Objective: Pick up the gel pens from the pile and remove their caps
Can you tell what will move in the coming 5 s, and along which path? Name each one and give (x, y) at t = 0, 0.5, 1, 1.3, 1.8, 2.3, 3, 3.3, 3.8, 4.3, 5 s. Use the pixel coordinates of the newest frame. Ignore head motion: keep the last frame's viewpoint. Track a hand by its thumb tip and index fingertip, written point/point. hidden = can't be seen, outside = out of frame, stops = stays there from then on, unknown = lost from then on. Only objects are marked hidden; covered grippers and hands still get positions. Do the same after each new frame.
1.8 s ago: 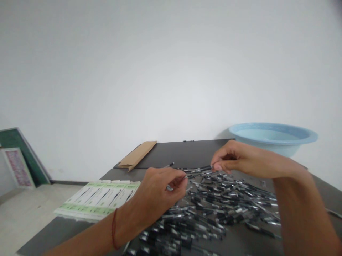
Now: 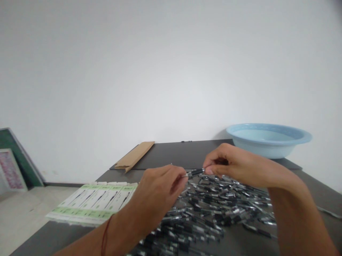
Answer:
black gel pen: (199, 171) (197, 169) (196, 169) (195, 170) (191, 168) (180, 171) (177, 172) stops
left hand: (184, 179)/(185, 180) (184, 175)/(187, 169) (182, 173)/(182, 171) (182, 173)/(183, 173) (177, 173)/(178, 167) (165, 173)/(167, 172) (157, 176)/(166, 174) (159, 172)/(161, 170) (165, 176)/(166, 165) (161, 172)/(167, 173) (164, 172)/(165, 164)
right hand: (206, 171)/(208, 177) (202, 171)/(206, 178) (202, 170)/(205, 178) (200, 170)/(202, 177) (195, 169)/(195, 173) (186, 173)/(186, 177) (181, 172)/(188, 186) (180, 171)/(188, 184) (180, 170)/(187, 183) (182, 173)/(187, 185) (177, 171)/(186, 186)

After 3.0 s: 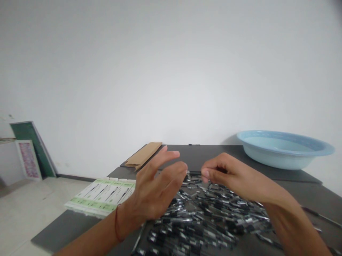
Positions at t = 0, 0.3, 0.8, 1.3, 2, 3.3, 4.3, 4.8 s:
left hand: (178, 176)/(190, 174) (181, 172)/(181, 171) (187, 176)/(187, 165) (183, 172)/(189, 173) (185, 172)/(188, 165) (185, 174)/(184, 176) (186, 178)/(185, 176) (182, 178)/(184, 175)

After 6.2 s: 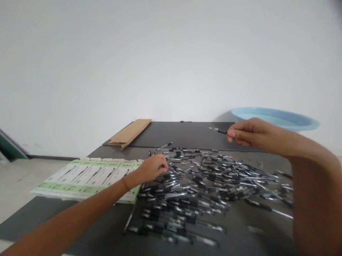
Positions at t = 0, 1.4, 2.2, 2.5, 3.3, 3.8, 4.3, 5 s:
black gel pen: (224, 132) (234, 149) (234, 151) (233, 151) (247, 127) (257, 123) (253, 126) (255, 162)
left hand: (166, 169)/(167, 170) (221, 154)/(223, 151) (221, 155)/(226, 152) (218, 156)/(224, 153) (206, 154)/(209, 148) (216, 169)/(216, 173) (213, 160)/(212, 158) (219, 172)/(225, 171)
right hand: (226, 136)/(235, 146) (241, 154)/(247, 164) (243, 155)/(243, 167) (244, 156)/(245, 168) (246, 129)/(246, 138) (252, 123)/(254, 132) (252, 129)/(248, 131) (266, 163)/(261, 175)

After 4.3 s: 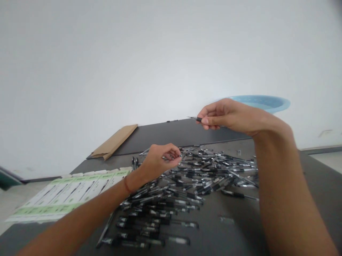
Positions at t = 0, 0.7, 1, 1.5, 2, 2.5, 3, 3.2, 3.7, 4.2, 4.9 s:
black gel pen: (203, 121) (189, 160) (186, 160) (176, 154) (176, 156) (174, 155) (172, 155) (172, 156) (169, 157) (167, 158) (170, 157)
left hand: (181, 159)/(181, 158) (165, 175)/(172, 172) (167, 173)/(173, 170) (167, 162)/(170, 164) (165, 163)/(166, 162) (166, 163)/(166, 150) (165, 166)/(163, 149) (158, 160)/(159, 162) (157, 160)/(158, 160) (152, 160)/(153, 160) (155, 164)/(156, 163)
right hand: (201, 124)/(202, 126) (194, 161)/(199, 172) (190, 162)/(195, 171) (182, 158)/(182, 164) (182, 159)/(181, 165) (181, 158)/(179, 163) (182, 159)/(177, 163) (180, 159)/(175, 164) (178, 157)/(173, 165) (177, 156)/(175, 169) (176, 159)/(173, 165)

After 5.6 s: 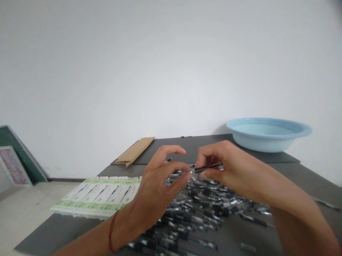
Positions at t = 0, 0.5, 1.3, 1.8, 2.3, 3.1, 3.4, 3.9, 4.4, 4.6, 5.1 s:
black gel pen: (204, 169) (195, 168) (194, 170) (198, 169) (190, 172) (186, 178) (185, 180) stops
left hand: (188, 174)/(189, 173) (184, 172)/(188, 170) (182, 169)/(185, 169) (164, 160)/(166, 169) (174, 179)/(175, 184) (165, 179)/(167, 178) (171, 182)/(172, 180) (174, 183)/(178, 181) (175, 184)/(180, 180) (175, 184)/(180, 180) (174, 184)/(179, 182)
right hand: (204, 173)/(202, 175) (201, 171)/(203, 179) (194, 167)/(199, 186) (194, 165)/(198, 181) (187, 167)/(199, 184) (188, 174)/(187, 184) (188, 179)/(185, 180) stops

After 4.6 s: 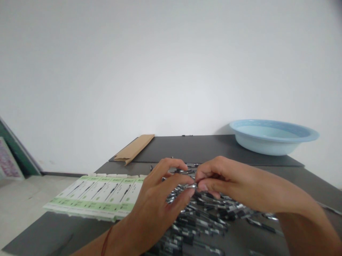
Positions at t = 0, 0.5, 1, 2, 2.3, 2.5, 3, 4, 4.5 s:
black gel pen: (197, 186) (196, 186) (196, 186) (208, 167) (201, 170) (196, 176) (222, 178) outside (307, 253)
thin pen ink refill: hidden hidden hidden hidden hidden (189, 175) (170, 186) outside outside
left hand: (187, 187)/(194, 184) (185, 187)/(192, 186) (186, 188)/(192, 187) (177, 185)/(177, 184) (185, 172)/(187, 166) (191, 177)/(192, 180) (171, 190)/(172, 193) outside outside
right hand: (202, 184)/(198, 185) (201, 186)/(198, 186) (200, 185)/(198, 187) (211, 171)/(213, 174) (205, 173)/(204, 175) (199, 177)/(199, 179) (226, 184)/(223, 184) outside outside

